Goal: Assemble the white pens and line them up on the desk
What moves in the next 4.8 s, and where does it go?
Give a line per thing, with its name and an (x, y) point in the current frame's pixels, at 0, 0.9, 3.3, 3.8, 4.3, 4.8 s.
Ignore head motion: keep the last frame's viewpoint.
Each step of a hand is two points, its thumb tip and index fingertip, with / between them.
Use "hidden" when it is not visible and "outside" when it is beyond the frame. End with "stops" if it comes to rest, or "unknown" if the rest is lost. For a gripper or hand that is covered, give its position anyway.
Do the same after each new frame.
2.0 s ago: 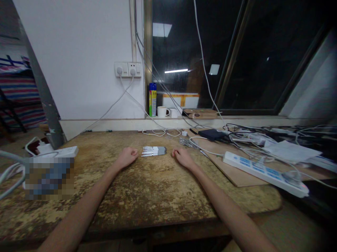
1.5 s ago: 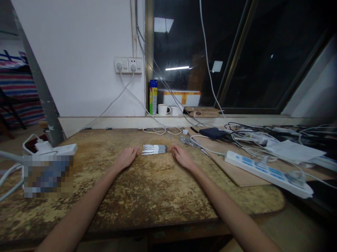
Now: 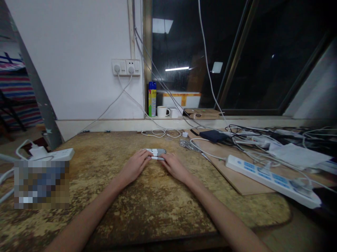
left hand: (151, 159)/(155, 158) (144, 162)/(150, 162) (152, 166)/(152, 168) (151, 166)/(151, 168) (150, 166)/(152, 169) (150, 163)/(149, 168)

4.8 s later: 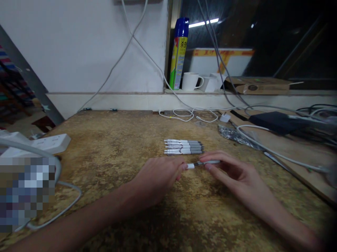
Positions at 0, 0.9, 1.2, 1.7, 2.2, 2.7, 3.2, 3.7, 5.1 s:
white pen barrel: (189, 166) (188, 162) (191, 163) (177, 164) (179, 166) (163, 151) (155, 153) (159, 153) (161, 157)
grey pen grip section: (211, 162) (219, 157) (220, 157) (223, 156) (223, 154) (224, 153) (228, 150) (229, 153) (226, 157)
left hand: (183, 169)/(181, 176) (188, 165)/(193, 165) (191, 169)/(203, 162) (176, 168)/(189, 160) (179, 173)/(197, 162) (164, 156)/(169, 146) (166, 154)/(166, 147) (166, 156)/(169, 148) (171, 159)/(172, 153)
right hand: (206, 166)/(200, 163) (214, 162)/(209, 156) (213, 162)/(208, 155) (218, 157)/(211, 153) (207, 166)/(203, 172) (219, 154)/(212, 153) (223, 153)/(216, 149) (227, 152)/(215, 153) (221, 157)/(212, 161)

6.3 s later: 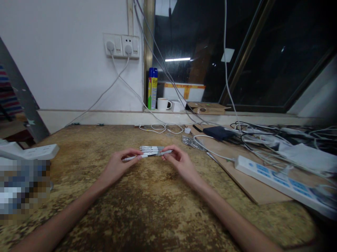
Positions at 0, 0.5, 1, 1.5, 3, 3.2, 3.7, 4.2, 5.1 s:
white pen barrel: (136, 157) (138, 159) (142, 163) (143, 162) (147, 160) (159, 146) (179, 145) (180, 144) (182, 144)
grey pen grip section: (166, 153) (163, 155) (159, 162) (163, 162) (139, 180) (152, 162) (166, 158) (167, 156) (169, 156)
left hand: (142, 157)/(143, 155) (143, 158)/(146, 157) (147, 163)/(149, 162) (147, 163)/(148, 161) (148, 159)/(151, 160) (136, 148)/(143, 151) (138, 156)/(141, 159) (139, 159)/(141, 162) (139, 161)/(142, 162)
right hand: (164, 154)/(163, 152) (159, 159)/(157, 156) (160, 156)/(157, 157) (158, 160)/(155, 157) (151, 148)/(147, 152) (165, 134)/(161, 136) (186, 134)/(186, 140) (191, 133)/(188, 135) (191, 132)/(188, 132)

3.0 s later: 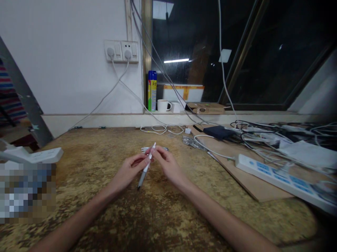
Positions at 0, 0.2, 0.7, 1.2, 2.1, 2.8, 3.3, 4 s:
white pen barrel: (149, 160) (160, 146) (179, 145) (181, 144) (182, 144) (182, 144) (182, 144) (152, 163)
grey pen grip section: (142, 180) (154, 163) (167, 159) (168, 157) (170, 156) (171, 157) (170, 158) hidden
left hand: (150, 159)/(153, 161) (138, 150)/(145, 152) (140, 157)/(143, 160) (141, 161)/(143, 163) (141, 162)/(144, 163) (141, 163)/(144, 164) (141, 163)/(144, 164) (149, 164)/(151, 157)
right hand: (153, 149)/(149, 153) (165, 136)/(161, 137) (186, 135)/(186, 141) (191, 134)/(188, 136) (191, 133)/(187, 133) (192, 132)/(187, 133) (190, 133)/(186, 133) (154, 167)/(152, 164)

